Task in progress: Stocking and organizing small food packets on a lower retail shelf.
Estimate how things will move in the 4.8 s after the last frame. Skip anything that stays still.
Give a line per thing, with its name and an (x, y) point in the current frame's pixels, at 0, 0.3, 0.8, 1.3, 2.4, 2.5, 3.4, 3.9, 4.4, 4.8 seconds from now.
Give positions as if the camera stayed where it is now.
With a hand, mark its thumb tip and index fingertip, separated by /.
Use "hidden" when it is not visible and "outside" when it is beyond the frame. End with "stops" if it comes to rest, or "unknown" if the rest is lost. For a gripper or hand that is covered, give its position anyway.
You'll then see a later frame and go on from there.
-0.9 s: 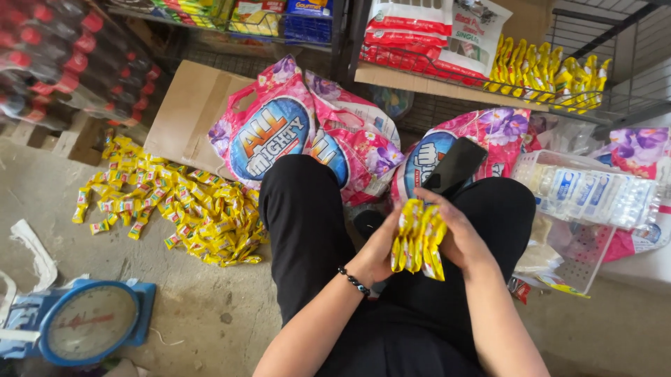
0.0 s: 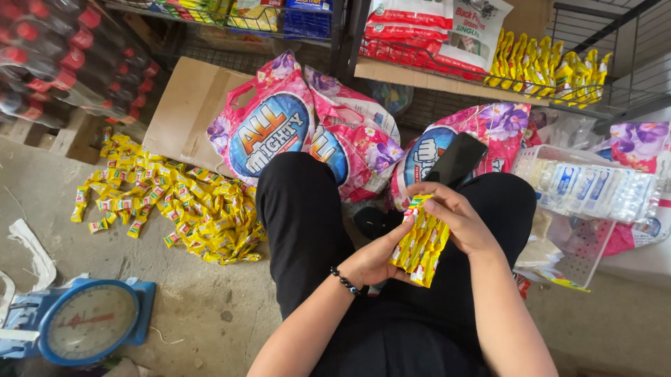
bunch of small yellow food packets: (421, 241) (427, 227) (435, 208) (404, 223) (463, 230) (461, 226) (518, 197) (547, 168) (573, 150) (586, 133)
left hand: (407, 218)/(434, 233) (395, 210)/(411, 207) (419, 222)/(406, 197) (389, 206)/(382, 198) (463, 221)/(470, 200) (461, 215)/(466, 197) (489, 163)/(488, 168) (485, 165)/(505, 173) (514, 139)/(538, 144) (539, 135)/(553, 135)
right hand: (425, 203)/(413, 194) (435, 194)/(428, 192) (458, 189)/(453, 187) (428, 213)/(415, 212) (473, 228)/(427, 216) (474, 232)/(429, 219) (526, 205)/(492, 196) (527, 190)/(538, 161) (567, 170)/(589, 145) (572, 155)/(577, 134)

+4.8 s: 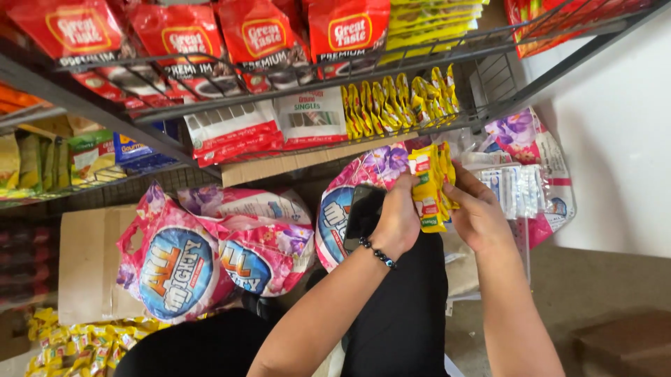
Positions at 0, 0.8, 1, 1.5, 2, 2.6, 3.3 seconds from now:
bunch of small yellow food packets: (432, 185) (485, 69) (493, 66) (496, 69) (493, 69) (478, 87) (436, 89)
left hand: (416, 177)/(429, 172) (460, 64)/(462, 64) (486, 55)/(480, 49) (495, 45)/(489, 39) (490, 75)/(481, 77) (442, 126)/(444, 105) (308, 271)/(297, 258)
right hand: (449, 187)/(450, 162) (495, 78)/(495, 51) (503, 74)/(497, 50) (520, 61)/(519, 34) (496, 69)/(490, 47) (498, 54)/(503, 47) (356, 245)/(352, 240)

